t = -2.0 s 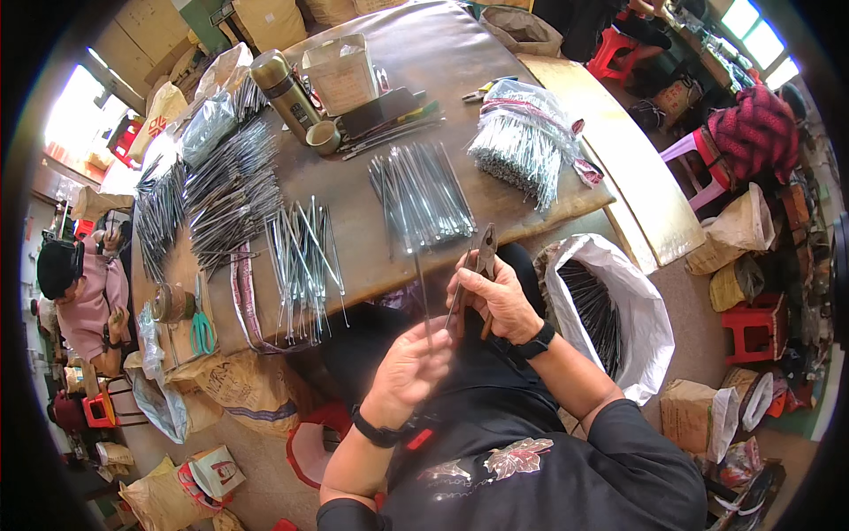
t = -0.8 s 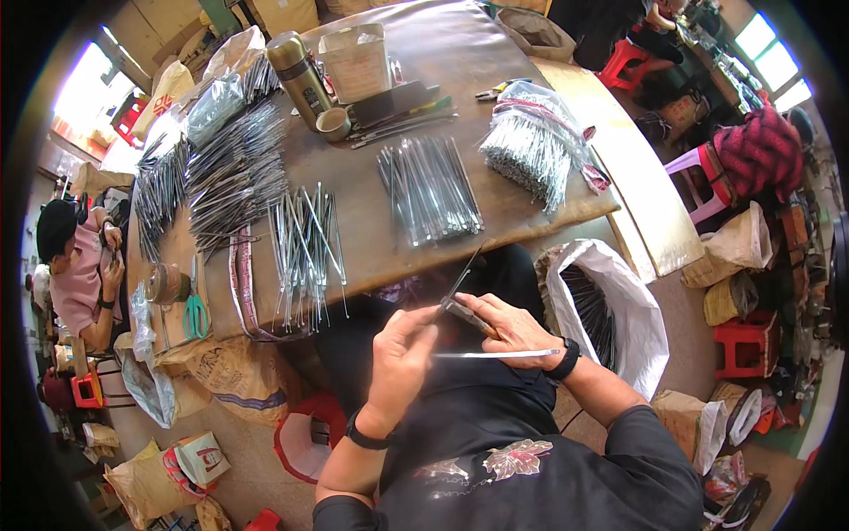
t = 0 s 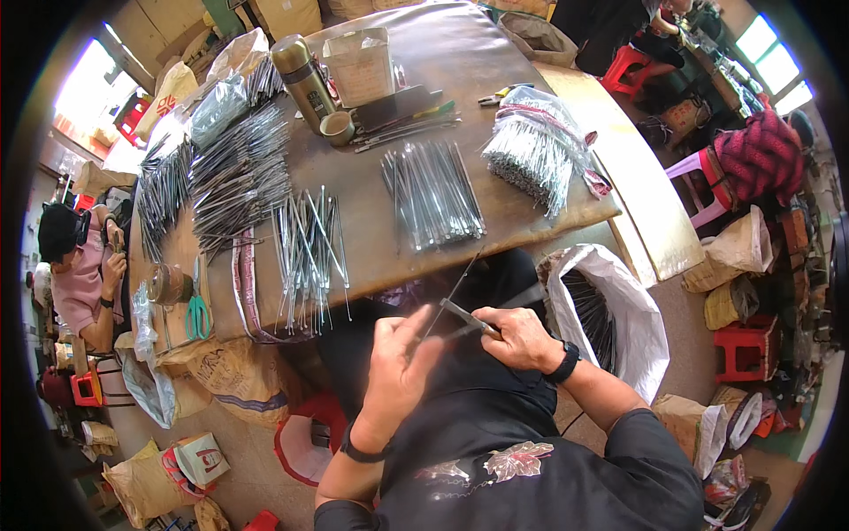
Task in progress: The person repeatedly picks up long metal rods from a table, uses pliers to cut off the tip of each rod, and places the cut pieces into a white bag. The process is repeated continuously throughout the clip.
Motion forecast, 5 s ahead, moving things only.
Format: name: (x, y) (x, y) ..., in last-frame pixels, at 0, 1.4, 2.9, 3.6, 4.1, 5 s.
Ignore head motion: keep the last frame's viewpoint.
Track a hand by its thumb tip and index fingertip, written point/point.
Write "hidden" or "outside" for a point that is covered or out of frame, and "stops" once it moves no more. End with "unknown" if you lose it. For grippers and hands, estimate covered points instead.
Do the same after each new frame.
brown-handled pliers: (475, 323) (591, 205) (502, 278) (517, 263) (486, 272) (466, 316)
flat metal rod: hidden (367, 224) (390, 259) (361, 283) (427, 291) (478, 343)
thin metal wire: hidden hidden (493, 266) (459, 287) (457, 291) (449, 283)
left hand: (439, 334)/(427, 308) (366, 262)/(369, 254) (435, 338)/(425, 321) (421, 336)/(417, 323) (442, 340)/(446, 329) (422, 322)/(429, 306)
right hand: (486, 335)/(475, 320) (568, 212)/(575, 209) (467, 293)/(472, 282) (477, 266)/(481, 250) (458, 293)/(457, 281) (474, 350)/(453, 312)

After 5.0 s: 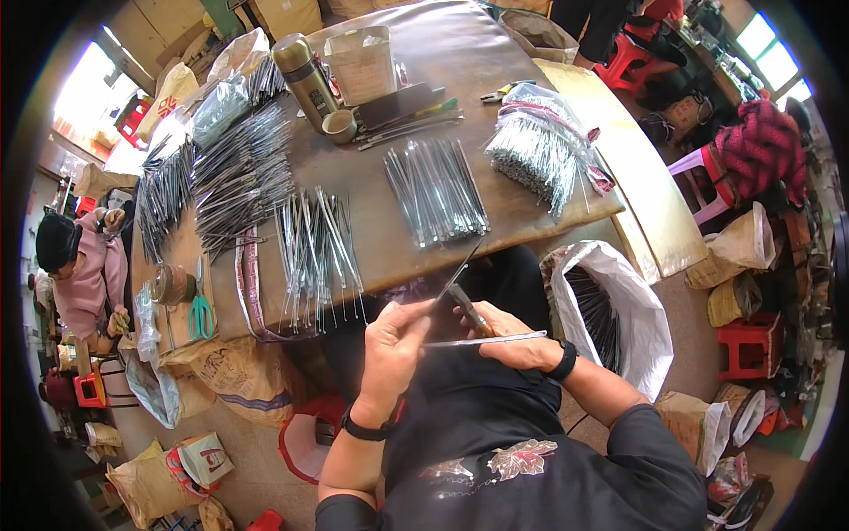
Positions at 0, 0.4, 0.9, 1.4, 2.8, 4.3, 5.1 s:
brown-handled pliers: (471, 313) (470, 315) (467, 292) (509, 283) (601, 205) (501, 284) (500, 274)
flat metal rod: (483, 340) (482, 334) (369, 236) hidden hidden hidden hidden
flat metal rod: hidden hidden hidden hidden (380, 248) (381, 274) (446, 282)
thin metal wire: hidden hidden hidden hidden (579, 201) (485, 282) (474, 283)
left hand: (427, 319)/(434, 304) (432, 319)/(435, 305) (372, 292)/(374, 286) (383, 271)/(371, 258) (378, 307)/(372, 287) (442, 328)/(432, 316) (447, 327)/(454, 331)
right hand: (479, 347)/(457, 309) (486, 332)/(474, 314) (473, 322)/(457, 297) (508, 321)/(483, 292) (583, 201)/(582, 204) (465, 301)/(471, 285) (470, 289)/(469, 279)

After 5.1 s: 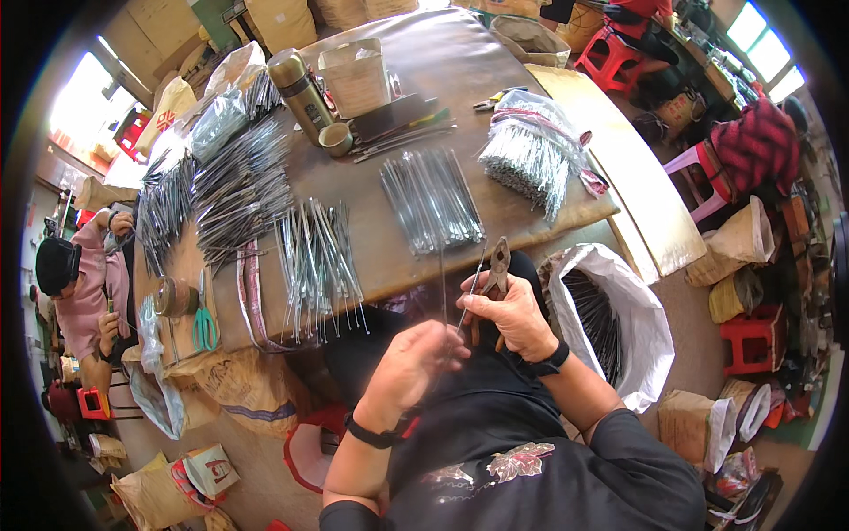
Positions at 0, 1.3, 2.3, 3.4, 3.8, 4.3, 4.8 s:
brown-handled pliers: (496, 280) (475, 316) (496, 280) (588, 232) (581, 191) (584, 221) (549, 252)
flat metal rod: (443, 289) (483, 349) hidden hidden hidden hidden hidden
flat metal rod: hidden hidden hidden (378, 237) (396, 248) (391, 250) (405, 260)
thin metal wire: hidden hidden hidden hidden hidden (574, 208) (530, 258)
left hand: (445, 334)/(452, 337) (436, 321)/(436, 304) (375, 266)/(371, 259) (380, 288)/(378, 274) (394, 303)/(391, 285) (389, 318)/(388, 298) (416, 325)/(411, 306)
right hand: (467, 296)/(466, 286) (491, 329)/(480, 314) (499, 318)/(477, 295) (585, 232)/(578, 223) (562, 201)/(568, 194) (582, 194)/(576, 197) (528, 255)/(530, 247)

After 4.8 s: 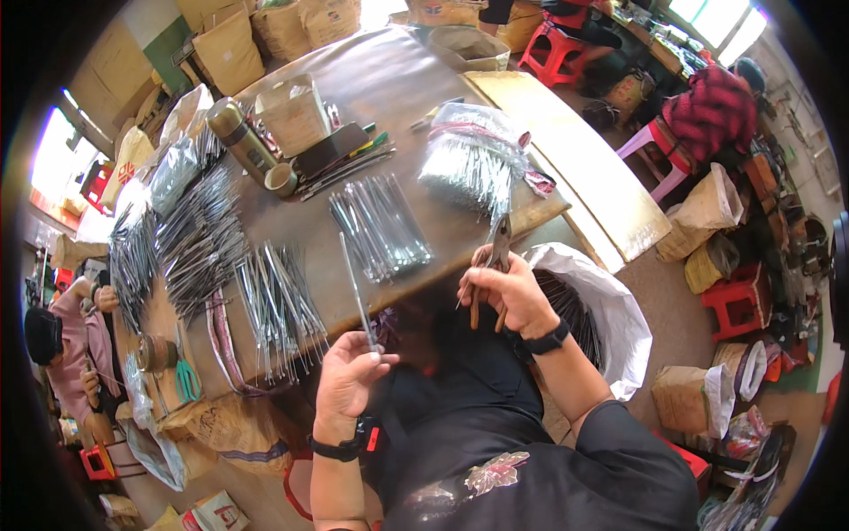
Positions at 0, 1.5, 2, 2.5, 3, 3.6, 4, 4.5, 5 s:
brown-handled pliers: (496, 263) (451, 300) (441, 303) (438, 306) (439, 327) (435, 337) (426, 332) (410, 330) (407, 326)
flat metal rod: (357, 292) (380, 323) (391, 324) (375, 374) (444, 391) (437, 375) (433, 387) (371, 439) (345, 325)
thin metal wire: (478, 272) (422, 314) (423, 322) (413, 314) (408, 315) (406, 304) (387, 314) (365, 332) (348, 315)
left hand: (377, 354)/(370, 336) (417, 378)/(415, 358) (414, 368)/(419, 355) (403, 351)/(396, 348) (389, 352)/(391, 338) (392, 351)/(394, 333) (366, 358)/(366, 334) (349, 380)/(353, 349) (342, 349)/(342, 340)
right hand: (475, 269)/(477, 261) (426, 319)/(428, 312) (416, 326)/(425, 321) (415, 324)/(412, 320) (451, 365)/(425, 336) (445, 347)/(438, 334) (438, 345)/(432, 335) (421, 346)/(424, 342) (418, 348)/(415, 333)

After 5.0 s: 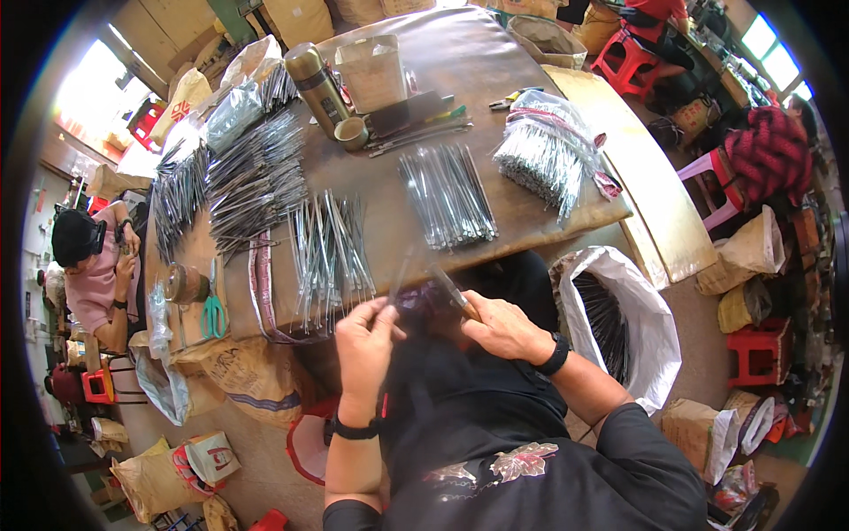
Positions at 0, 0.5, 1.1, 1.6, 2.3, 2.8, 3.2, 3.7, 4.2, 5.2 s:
brown-handled pliers: (459, 299) (498, 282) (537, 277) (610, 206) (609, 209) (583, 224) (535, 271) (504, 286) (511, 270) (503, 293)
flat metal rod: hidden hidden (416, 212) (391, 238) (375, 259) (408, 253) (405, 256) (384, 273) (436, 288) (465, 346)
thin metal wire: hidden hidden hidden hidden (589, 207) (568, 218) (498, 288) (491, 285) (482, 287) (455, 276)
left hand: (389, 309)/(390, 301) (355, 287)/(347, 270) (428, 234)/(422, 233) (388, 288)/(388, 274) (381, 314)/(380, 297) (408, 318)/(407, 296) (453, 329)/(445, 314) (448, 328)/(440, 316) (462, 349)/(466, 331) (439, 319)/(440, 304)
right hand: (466, 322)/(464, 307) (497, 312)/(485, 301) (532, 305)/(522, 298) (597, 213)/(597, 207) (593, 207)/(592, 207) (574, 205)/(568, 208) (503, 282)/(508, 273) (473, 299)/(477, 284) (485, 287)/(482, 273) (504, 323)/(480, 307)

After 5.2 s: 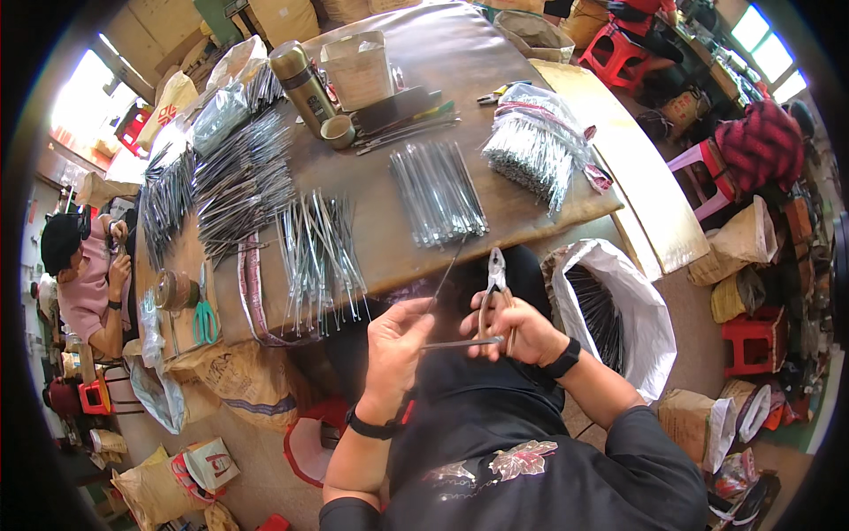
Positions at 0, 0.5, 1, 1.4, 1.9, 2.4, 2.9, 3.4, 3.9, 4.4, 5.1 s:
brown-handled pliers: (496, 289) (473, 312) (471, 298) (487, 274) (516, 262) (555, 258) (596, 230) (576, 177) (591, 204) (557, 234) (500, 286)
flat metal rod: (459, 344) (478, 348) (465, 282) (320, 257) hidden hidden hidden hidden hidden hidden hidden
flat metal rod: hidden hidden hidden hidden hidden (388, 195) (373, 218) (398, 217) (392, 238) (412, 246) (379, 264)
thin metal wire: hidden hidden hidden hidden hidden hidden hidden hidden (585, 195) (533, 242) (502, 278)
left hand: (431, 317)/(433, 302) (427, 316)/(429, 301) (420, 322)/(412, 300) (329, 282)/(325, 270) (406, 241)/(397, 234) (407, 227)/(389, 228) (381, 244)/(381, 241) (403, 280)/(404, 261) (398, 303)/(392, 288) (431, 318)/(424, 299) (446, 324)/(433, 312)
right hand: (498, 319)/(473, 303) (490, 325)/(473, 303) (486, 317)/(475, 300) (489, 303)/(475, 281) (513, 299)/(499, 284) (545, 291)/(534, 275) (590, 239)/(580, 230) (568, 189)/(579, 185) (584, 183)/(583, 186) (538, 237)/(538, 230) (462, 304)/(468, 296)

